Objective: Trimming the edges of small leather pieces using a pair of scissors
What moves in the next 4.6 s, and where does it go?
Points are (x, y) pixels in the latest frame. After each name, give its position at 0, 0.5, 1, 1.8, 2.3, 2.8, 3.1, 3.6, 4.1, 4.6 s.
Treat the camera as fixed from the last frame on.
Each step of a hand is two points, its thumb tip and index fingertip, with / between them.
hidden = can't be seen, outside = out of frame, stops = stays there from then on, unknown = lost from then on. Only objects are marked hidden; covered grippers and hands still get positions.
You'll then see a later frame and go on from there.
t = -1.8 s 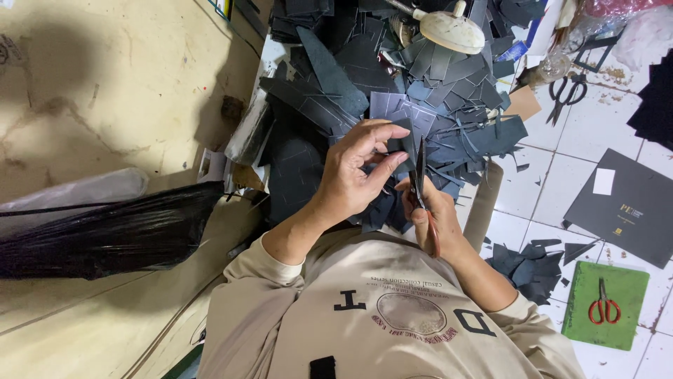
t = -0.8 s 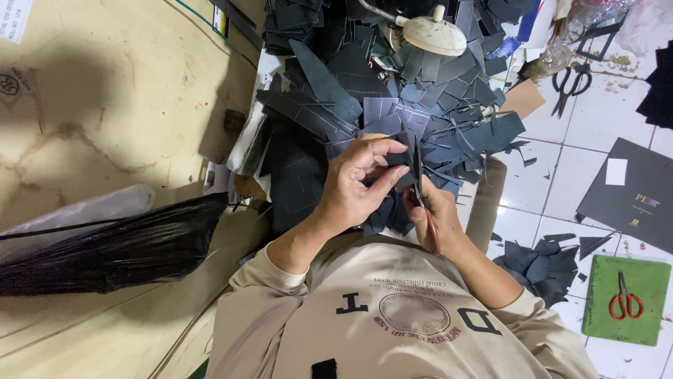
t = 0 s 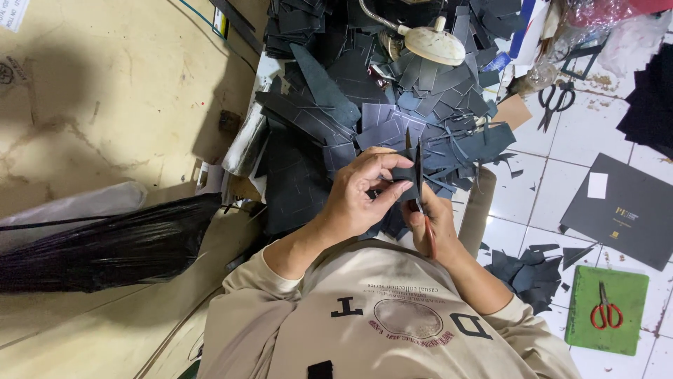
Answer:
large scissors with red-brown handles: (419, 202) (427, 204) (426, 195) (448, 189) (446, 188) (445, 183) (430, 189) (417, 203) (419, 203) (425, 205)
dark rectangular leather piece: (379, 135) (379, 135) (379, 135) (379, 135) (384, 137) (392, 126) (391, 139) (407, 155) (408, 158) (415, 168)
left hand: (407, 183)/(409, 159) (413, 191)/(415, 168) (406, 184)/(408, 153) (287, 12)/outside (378, 155)/(375, 141) (389, 141)/(382, 133) (389, 156)/(384, 121) (406, 176)/(405, 146) (407, 176)/(407, 148) (410, 184)/(413, 156)
right hand: (413, 213)/(400, 213) (421, 218)/(408, 214) (419, 210)/(410, 209) (458, 199)/(427, 189) (460, 197)/(427, 186) (449, 190)/(424, 183) (432, 203)/(410, 183) (408, 223)/(393, 203) (412, 219)/(399, 212) (421, 217)/(403, 204)

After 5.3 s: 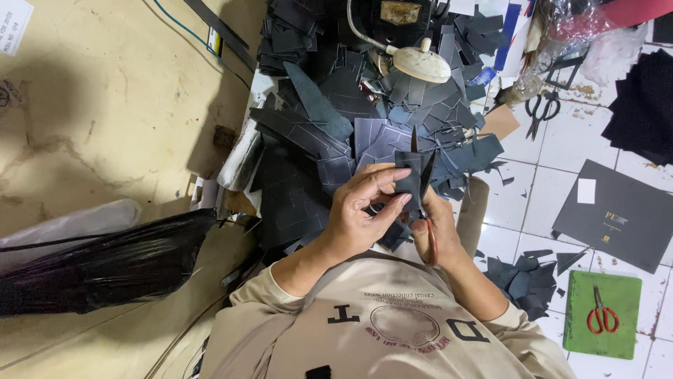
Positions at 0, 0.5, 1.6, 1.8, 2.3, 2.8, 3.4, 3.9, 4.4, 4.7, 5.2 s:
large scissors with red-brown handles: (423, 213) (422, 212) (419, 211) (420, 205) (421, 207) (419, 209) (422, 211) (420, 210) (430, 201) (421, 203) (439, 195)
dark rectangular leather piece: (409, 180) (411, 179) (395, 173) (402, 180) (402, 177) (396, 182) (394, 181) (395, 190) (393, 174) (391, 172) (327, 89)
left hand: (408, 196)/(409, 168) (407, 195)/(410, 169) (386, 177)/(397, 161) (395, 185)/(407, 169) (383, 180)/(402, 172) (376, 181)/(396, 181) (377, 181)/(399, 181) (378, 187)/(397, 189) (388, 177)/(382, 138) (384, 173)/(379, 140) (320, 95)/(311, 83)
right hand: (415, 224)/(398, 212) (418, 221)/(401, 219) (435, 227)/(395, 207) (429, 226)/(397, 201) (430, 228)/(397, 205) (422, 231)/(398, 201) (417, 227)/(404, 214) (415, 225)/(399, 213) (436, 207)/(407, 204) (428, 210)/(401, 205) (453, 201)/(421, 193)

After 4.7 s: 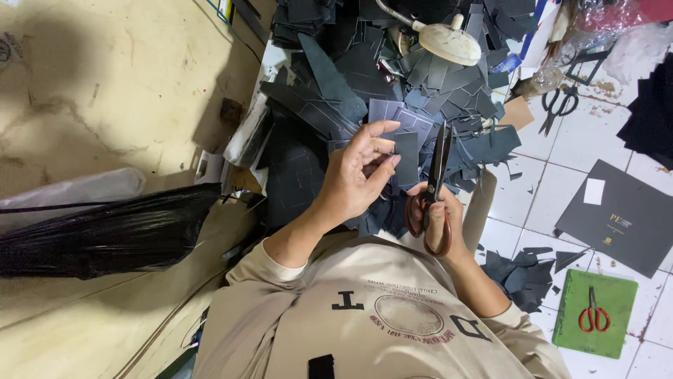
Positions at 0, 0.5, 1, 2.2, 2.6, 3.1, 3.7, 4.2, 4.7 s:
large scissors with red-brown handles: (431, 194) (449, 187) (450, 185) (453, 178) (460, 176) (474, 174) (423, 201) stops
dark rectangular leather piece: (405, 159) (342, 65) hidden hidden hidden hidden hidden hidden hidden
long dark leather strip: hidden (391, 143) (391, 143) (397, 132) (405, 130) (419, 165) (413, 165) (416, 167) (419, 168)
left hand: (396, 159)/(396, 124) (335, 72)/(327, 57) (320, 13)/(323, 14) (384, 151)/(375, 139) (389, 129)/(393, 123) (411, 180)/(420, 151) (411, 175)/(421, 150) (413, 178)/(421, 154) (416, 177)/(425, 155)
right hand: (439, 201)/(409, 194) (464, 193)/(430, 184) (458, 191)/(429, 183) (440, 178)/(428, 175) (445, 178)/(434, 171) (474, 175)/(451, 178) (416, 222)/(403, 186) (420, 225)/(404, 187) (422, 225)/(403, 187)

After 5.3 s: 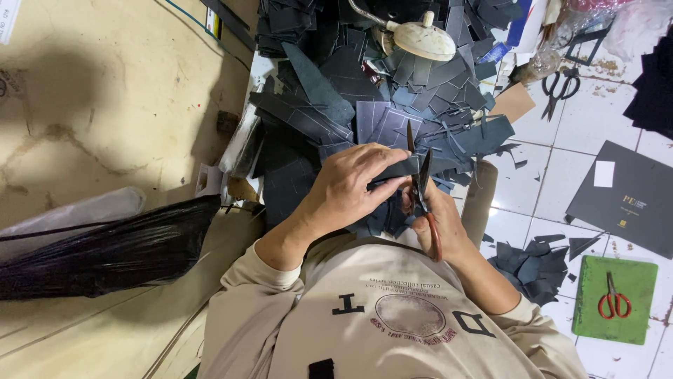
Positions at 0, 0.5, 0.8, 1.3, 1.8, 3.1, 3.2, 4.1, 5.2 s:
large scissors with red-brown handles: (420, 198) (424, 201) (425, 202) (425, 199) (426, 201) (425, 209) (426, 208) (442, 190) (432, 190)
long dark leather strip: (404, 167) (401, 171) (400, 172) (398, 173) (401, 179) (404, 190) (403, 191) (381, 172) (395, 142)
left hand: (403, 175)/(409, 155) (406, 178)/(413, 157) (406, 180)/(415, 156) (406, 181)/(415, 157) (408, 187)/(419, 165) (412, 197)/(422, 178) (413, 198)/(423, 179) (386, 183)/(391, 109) (400, 171)/(393, 134)
right hand: (415, 223)/(398, 187) (424, 220)/(402, 193) (426, 221)/(404, 198) (425, 223)/(406, 199) (429, 222)/(406, 200) (426, 229)/(405, 208) (429, 226)/(405, 205) (424, 187)/(420, 195) (415, 186)/(413, 191)

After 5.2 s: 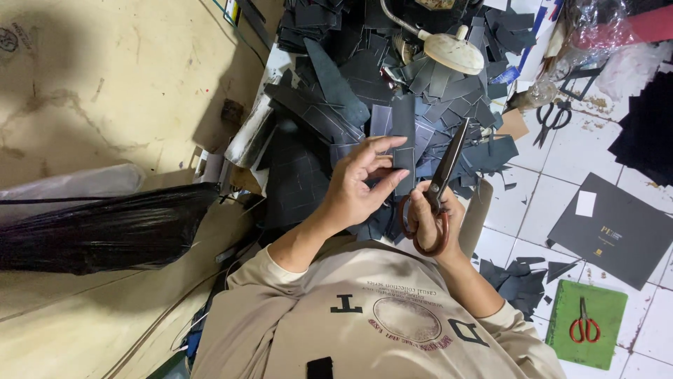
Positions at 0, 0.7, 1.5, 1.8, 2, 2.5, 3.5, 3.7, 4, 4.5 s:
large scissors with red-brown handles: (432, 196) (412, 207) (414, 208) (415, 206) (416, 206) (420, 206) (424, 206) stops
long dark leather strip: (404, 144) (391, 119) (396, 128) (397, 130) (398, 129) (404, 132) (413, 145) stops
left hand: (405, 174)/(403, 136) (399, 163)/(392, 126) (405, 171)/(398, 136) (405, 172)/(400, 137) (407, 170)/(400, 135) (412, 176)/(407, 141) (414, 187)/(413, 154) (417, 187)/(415, 154) (413, 187)/(412, 156) (413, 187)/(417, 158)
right hand: (415, 190)/(413, 195) (413, 223)/(389, 196) (414, 226)/(390, 198) (414, 226)/(391, 198) (415, 223)/(394, 201) (417, 223)/(398, 203) (419, 222)/(402, 205) (424, 221)/(403, 204) (423, 222)/(403, 198) (425, 224)/(404, 208)

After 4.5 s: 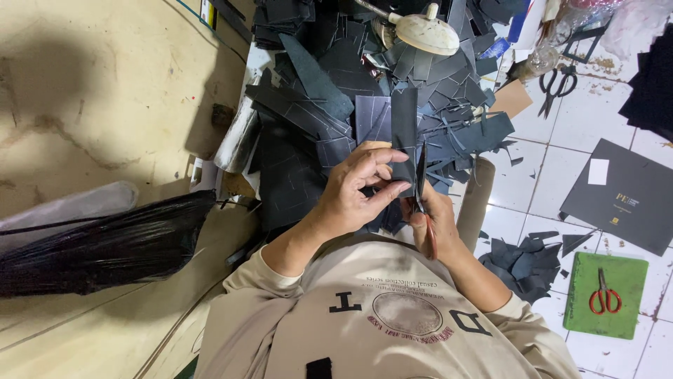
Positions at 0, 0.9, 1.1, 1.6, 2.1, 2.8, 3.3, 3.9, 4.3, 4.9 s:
long dark leather strip: (404, 142) (407, 144) (407, 144) (407, 145) (407, 147) (410, 150) (411, 150) (411, 151) (412, 150) (417, 156)
left hand: (404, 183)/(405, 154) (403, 186)/(405, 156) (404, 186)/(406, 156) (404, 185)/(406, 156) (404, 185)/(407, 158) (405, 188)/(409, 160) (404, 187)/(409, 161) (406, 188)/(410, 162) (409, 189)/(412, 162) (412, 194)/(417, 166)
right hand: (417, 220)/(397, 205) (418, 225)/(397, 199) (418, 221)/(398, 199) (413, 224)/(397, 204) (416, 233)/(398, 209) (422, 229)/(400, 199) (417, 232)/(398, 201) (419, 226)/(396, 203) (419, 226)/(399, 209) (422, 222)/(410, 212)

